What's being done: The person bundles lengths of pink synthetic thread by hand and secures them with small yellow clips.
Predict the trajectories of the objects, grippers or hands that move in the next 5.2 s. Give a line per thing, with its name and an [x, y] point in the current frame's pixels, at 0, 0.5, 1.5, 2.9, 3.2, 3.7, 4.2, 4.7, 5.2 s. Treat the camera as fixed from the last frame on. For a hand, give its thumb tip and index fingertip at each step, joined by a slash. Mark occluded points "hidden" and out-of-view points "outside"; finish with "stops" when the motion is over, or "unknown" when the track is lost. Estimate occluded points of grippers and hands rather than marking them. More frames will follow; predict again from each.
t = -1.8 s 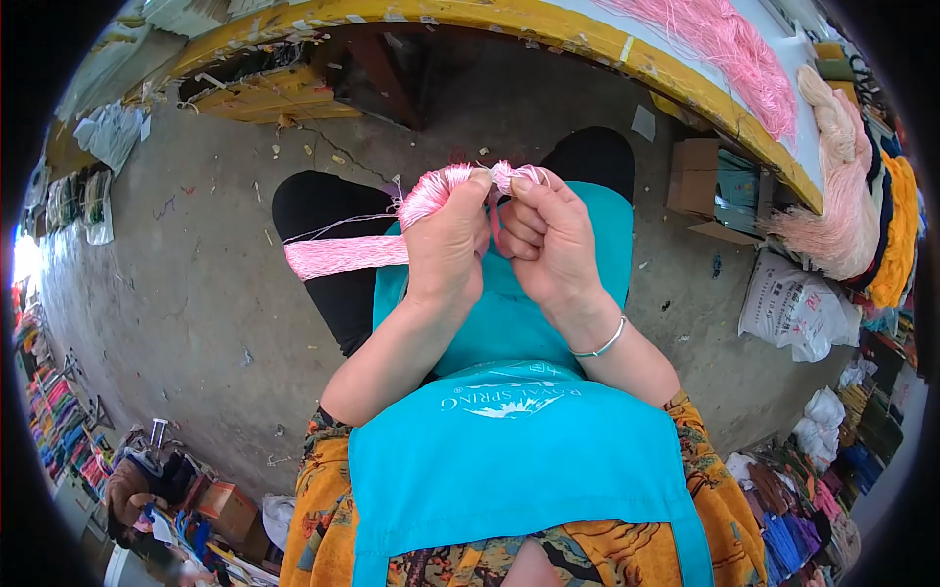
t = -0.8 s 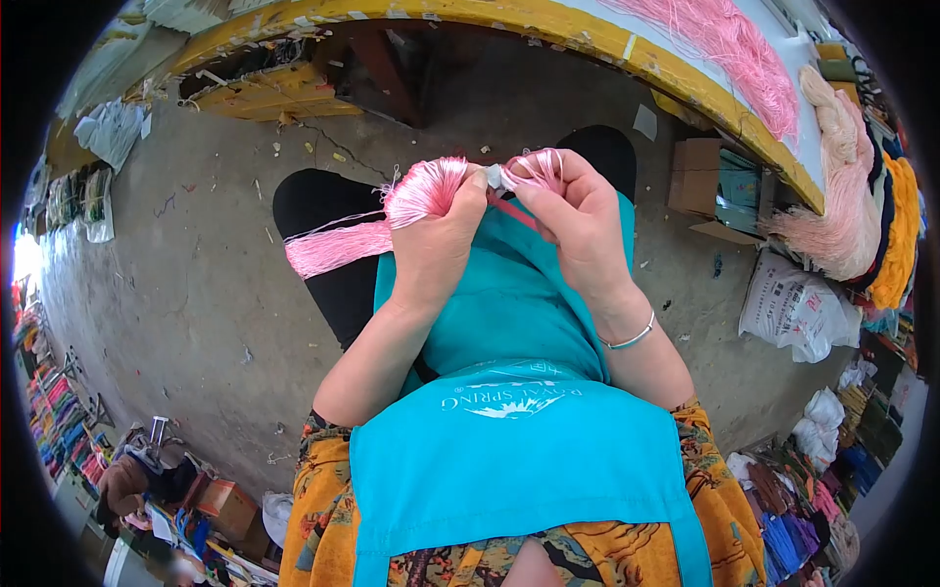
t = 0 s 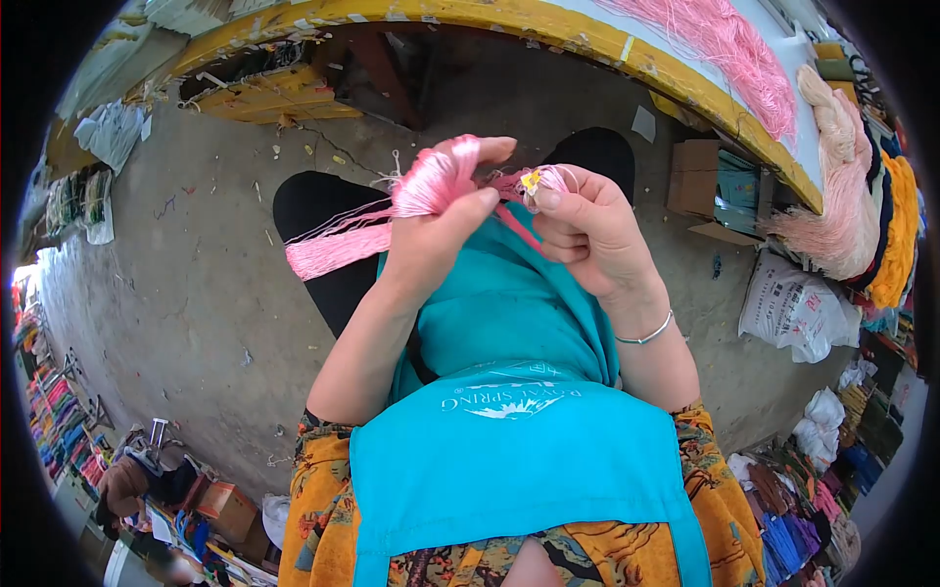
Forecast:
thick pink thread skein: [429, 182] [427, 185] [430, 203] [421, 212] [423, 210] [430, 211] [430, 207] stops
thin pink thread skein: [549, 181] [550, 188] [546, 182] [536, 184] [536, 186] [536, 191] [530, 184] [527, 184] [535, 180]
small yellow and white tag: [530, 181] [517, 192] [523, 174] [512, 185] [518, 196] [517, 209] [511, 203] [503, 197] [501, 198]
left hand: [487, 195]/[501, 150] [489, 189]/[496, 184] [500, 189]/[490, 145] [500, 207]/[503, 185] [505, 208]/[511, 193] [506, 212]/[501, 209] [499, 201]/[495, 209] [491, 198]/[492, 210] [484, 199]/[486, 216]
right hand: [547, 191]/[537, 196] [538, 200]/[528, 188] [525, 193]/[523, 194] [528, 195]/[525, 204] [530, 201]/[528, 206] [527, 208]/[527, 221] [532, 194]/[532, 206] stops

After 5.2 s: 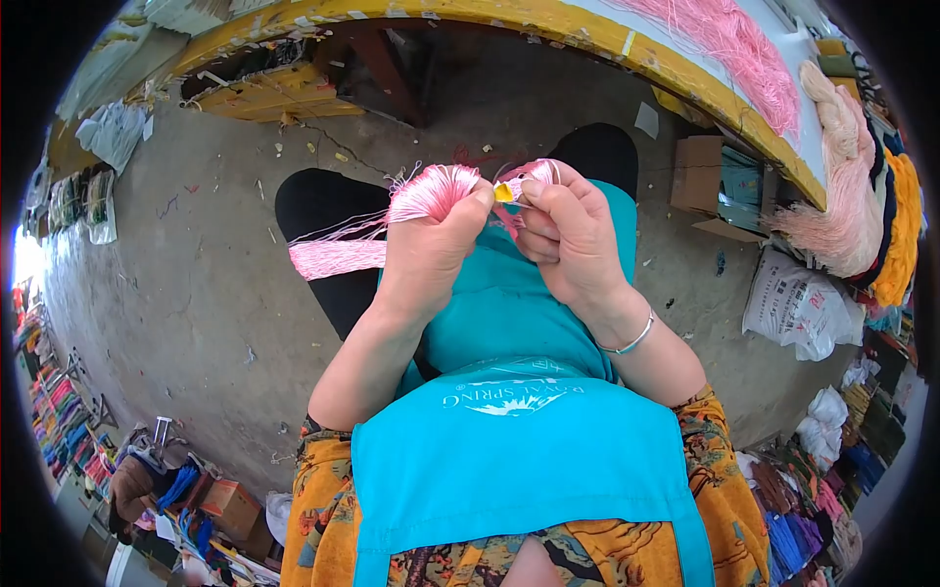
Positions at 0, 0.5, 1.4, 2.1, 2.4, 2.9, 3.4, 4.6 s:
thick pink thread skein: [430, 195] [435, 189] [443, 191] [326, 113] [299, 87] [301, 76] [311, 100] [352, 156]
thin pink thread skein: [538, 175] [535, 175] [540, 188] [542, 184] [529, 169] [528, 157] [547, 151] [560, 161]
small yellow and white tag: [504, 192] [507, 191] [503, 208] [366, 63] [323, 41] [323, 35] [333, 76] hidden
left hand: [486, 194]/[489, 210] [487, 192]/[488, 208] [489, 199]/[475, 212] [363, 70]/[358, 89] [324, 45]/[321, 60] [328, 35]/[326, 49] [344, 75]/[338, 66] [406, 139]/[440, 143]
right hand: [534, 182]/[536, 195] [548, 178]/[547, 199] [556, 192]/[571, 217] [594, 167]/[602, 188] [588, 157]/[592, 175] [585, 147]/[587, 163] [604, 133]/[604, 155] [632, 147]/[602, 111]

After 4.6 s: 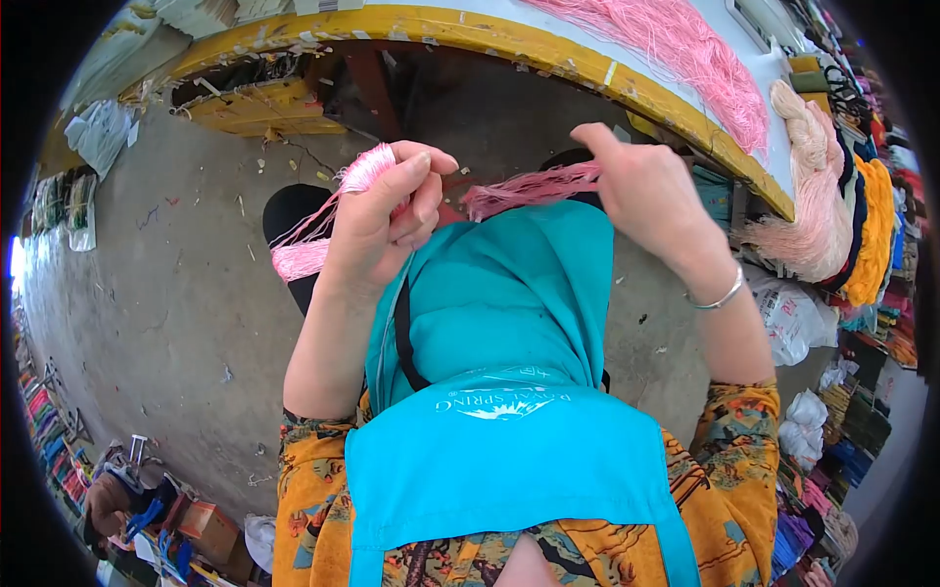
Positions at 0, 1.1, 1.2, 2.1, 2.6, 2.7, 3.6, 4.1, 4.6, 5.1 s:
thick pink thread skein: [363, 172] [490, 185] [483, 187] [469, 208] [457, 198] [457, 199] [461, 203] [453, 205] [478, 214] [476, 215]
thin pink thread skein: [546, 183] [601, 210] [586, 206] [558, 212] [554, 208] [560, 211] [551, 219] [548, 212] [545, 198] [544, 206]
left hand: [415, 159]/[445, 164] [567, 205]/[574, 209] [562, 204]/[569, 202] [551, 216]/[548, 212] [534, 206]/[533, 204] [533, 204]/[532, 200] [530, 211]/[532, 213] [525, 212]/[524, 197] [553, 218]/[552, 189] [540, 215]/[548, 219]
right hand: [613, 170]/[587, 138] [625, 213]/[604, 207] [609, 216]/[593, 214] [567, 222]/[566, 220] [575, 219]/[561, 217] [584, 217]/[567, 212] [575, 226]/[567, 213] [573, 216]/[555, 212] [562, 218]/[559, 216] [567, 214]/[562, 216]

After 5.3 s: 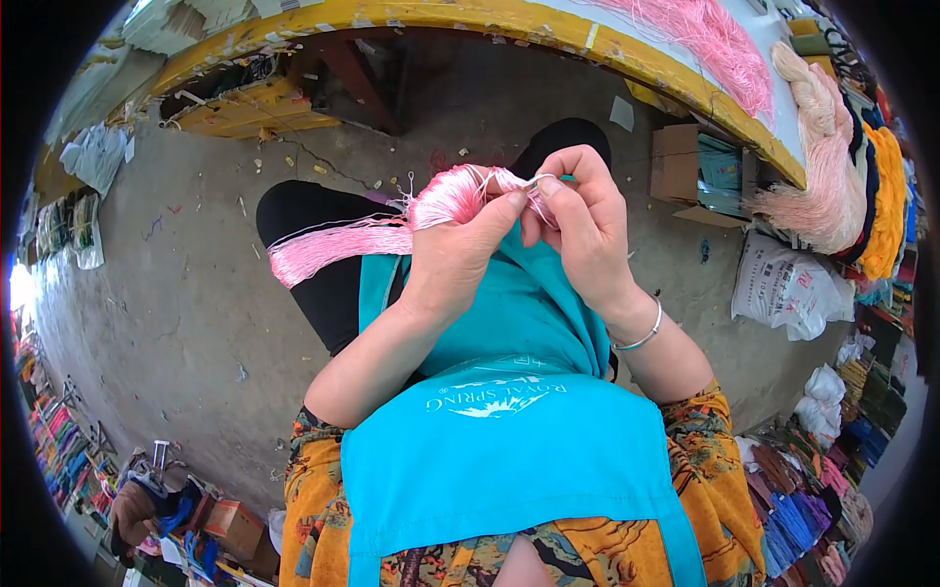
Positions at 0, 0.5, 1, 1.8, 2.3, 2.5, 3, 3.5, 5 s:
thick pink thread skein: [445, 198] [446, 205] [428, 197] [439, 188] [433, 182] [436, 183] [446, 191] [426, 179] [453, 184]
thin pink thread skein: [524, 186] [537, 198] [541, 193] [540, 200] [538, 207] [541, 218] [539, 209] [582, 201] [556, 211]
left hand: [518, 195]/[528, 206] [517, 206]/[529, 202] [472, 176]/[508, 195] [500, 186]/[507, 219] [499, 181]/[513, 191] [518, 193]/[520, 172] [511, 201]/[508, 204] [494, 174]/[504, 169] [539, 201]/[531, 198]
right hand: [549, 180]/[542, 185] [560, 165]/[553, 169] [560, 171]/[541, 175] [523, 206]/[532, 145] [548, 188]/[540, 192] [547, 191]/[534, 204] [552, 175]/[533, 183] [620, 149]/[584, 164] [559, 195]/[556, 193]

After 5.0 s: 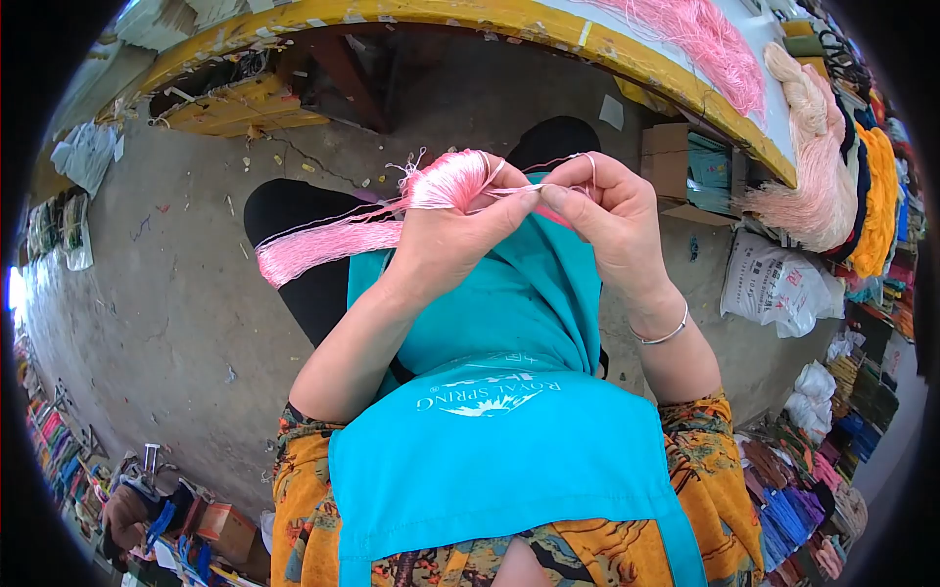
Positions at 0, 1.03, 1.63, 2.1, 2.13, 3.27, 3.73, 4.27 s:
thick pink thread skein: [445, 181] [434, 196] [440, 206] [397, 185] [384, 177] hidden hidden outside
thin pink thread skein: [549, 208] [544, 207] [542, 211] [524, 196] [521, 189] hidden hidden outside
left hand: [532, 198]/[524, 195] [528, 195]/[523, 184] [522, 202]/[520, 196] [472, 163]/[475, 171] [453, 150]/[467, 161] unknown
right hand: [552, 192]/[549, 190] [567, 183]/[556, 185] [554, 183]/[548, 190] [549, 164]/[547, 172] [547, 158]/[542, 162] unknown

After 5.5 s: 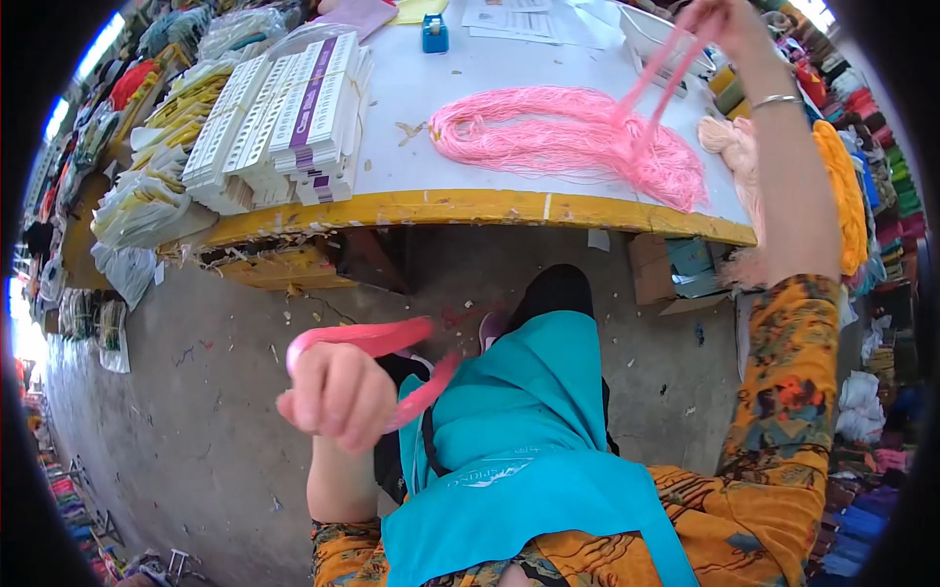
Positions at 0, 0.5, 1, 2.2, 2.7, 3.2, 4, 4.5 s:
thick pink thread skein: [345, 339] hidden hidden [390, 378] [407, 368] [423, 364] [429, 360] [441, 355]
thin pink thread skein: [661, 81] hidden hidden [486, 341] [471, 323] [489, 323] [502, 333] [506, 326]

